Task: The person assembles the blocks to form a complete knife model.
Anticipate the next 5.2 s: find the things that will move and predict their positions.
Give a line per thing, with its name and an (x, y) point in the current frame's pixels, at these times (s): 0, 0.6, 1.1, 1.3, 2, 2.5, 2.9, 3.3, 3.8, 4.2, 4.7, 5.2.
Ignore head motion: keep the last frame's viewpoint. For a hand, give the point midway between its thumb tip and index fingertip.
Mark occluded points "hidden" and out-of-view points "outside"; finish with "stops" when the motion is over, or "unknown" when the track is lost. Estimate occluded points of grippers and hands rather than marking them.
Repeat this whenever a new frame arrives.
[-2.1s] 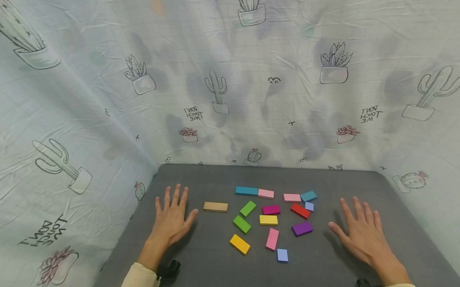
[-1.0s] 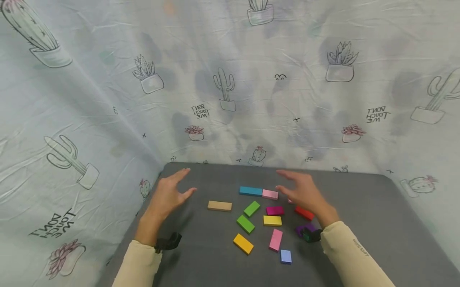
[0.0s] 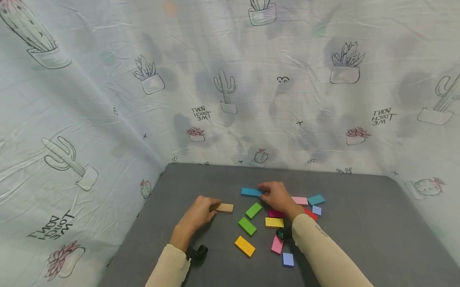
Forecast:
long blue block: (252, 192) (241, 196) (244, 206) stops
light pink block: (273, 197) (273, 197) (273, 197) (273, 197) (273, 197) (273, 197) (273, 197) (273, 197) (273, 197) (271, 198) (264, 202) (263, 210)
green block: (254, 210) (254, 210) (257, 220) (258, 224) stops
yellow block: (275, 222) (275, 222) (275, 222) (275, 222) (275, 222) (275, 222) (275, 222) (275, 222) (275, 222) (275, 222) (275, 222) (276, 232)
right hand: (257, 194) (246, 198) (248, 209) stops

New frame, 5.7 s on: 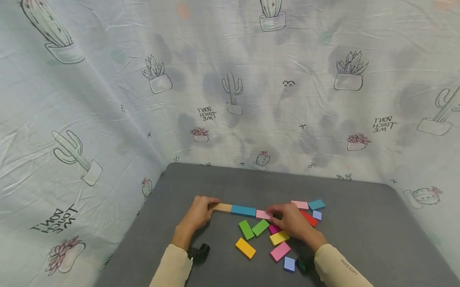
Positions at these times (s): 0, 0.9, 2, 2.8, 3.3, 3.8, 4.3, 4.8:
light pink block: (300, 205) (300, 205) (300, 205) (300, 205) (299, 203) (292, 201) (284, 213) (283, 216)
right hand: (265, 219) (265, 218) (290, 199) (302, 206) (303, 205) (296, 204) (287, 215) (286, 219)

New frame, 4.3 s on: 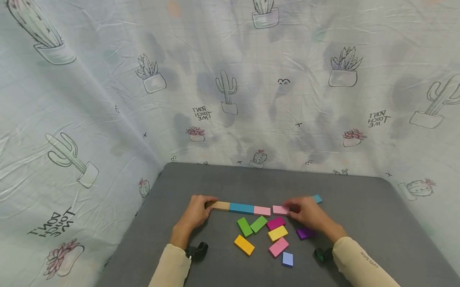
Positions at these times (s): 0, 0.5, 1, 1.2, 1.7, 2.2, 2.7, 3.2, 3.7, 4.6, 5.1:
right hand: (284, 212) (282, 216) (282, 217) (281, 216) (288, 210) (311, 204) (317, 218) (314, 218) (310, 216) (303, 218) (301, 218)

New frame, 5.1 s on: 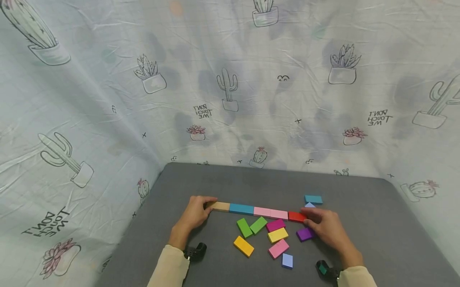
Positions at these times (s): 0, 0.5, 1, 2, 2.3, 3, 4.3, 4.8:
magenta block: (276, 225) (276, 225) (276, 225) (273, 226) (275, 230) (276, 243) (278, 239) (278, 239)
yellow block: (278, 235) (278, 235) (278, 235) (275, 236) (276, 240) (279, 254) (280, 250) (280, 250)
bright pink block: (279, 249) (279, 249) (279, 249) (279, 249) (280, 250) (283, 266) stops
light blue square block: (287, 261) (287, 261) (287, 261) (287, 261) (289, 261) (293, 277) stops
right hand: (301, 218) (300, 218) (300, 218) (272, 228) (272, 235) (273, 247) (264, 231) (265, 223)

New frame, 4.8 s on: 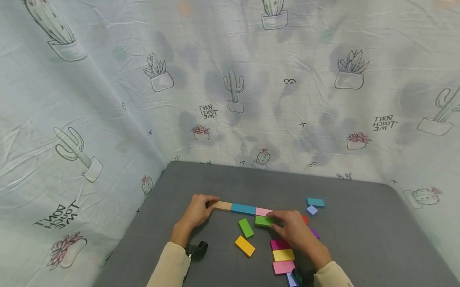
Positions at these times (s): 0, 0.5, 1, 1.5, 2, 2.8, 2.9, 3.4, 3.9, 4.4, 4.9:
green block: (247, 228) (247, 228) (247, 228) (247, 228) (247, 228) (246, 227) (246, 227) (245, 227) (245, 217) stops
right hand: (266, 225) (264, 224) (263, 224) (262, 224) (262, 225) (245, 233) (244, 233) (245, 234) (246, 221) (243, 219) (242, 218)

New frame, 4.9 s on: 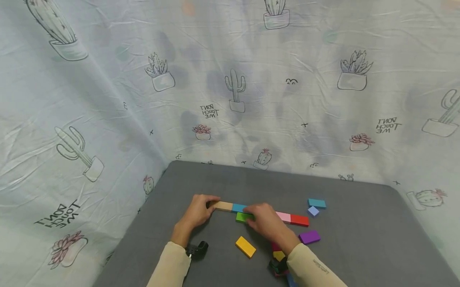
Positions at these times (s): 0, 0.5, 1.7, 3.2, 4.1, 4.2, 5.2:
purple block: (310, 237) (310, 237) (309, 238) (253, 223) (242, 223) stops
right hand: (242, 219) (241, 218) (311, 235) (256, 225) (243, 225) (242, 226) (249, 235)

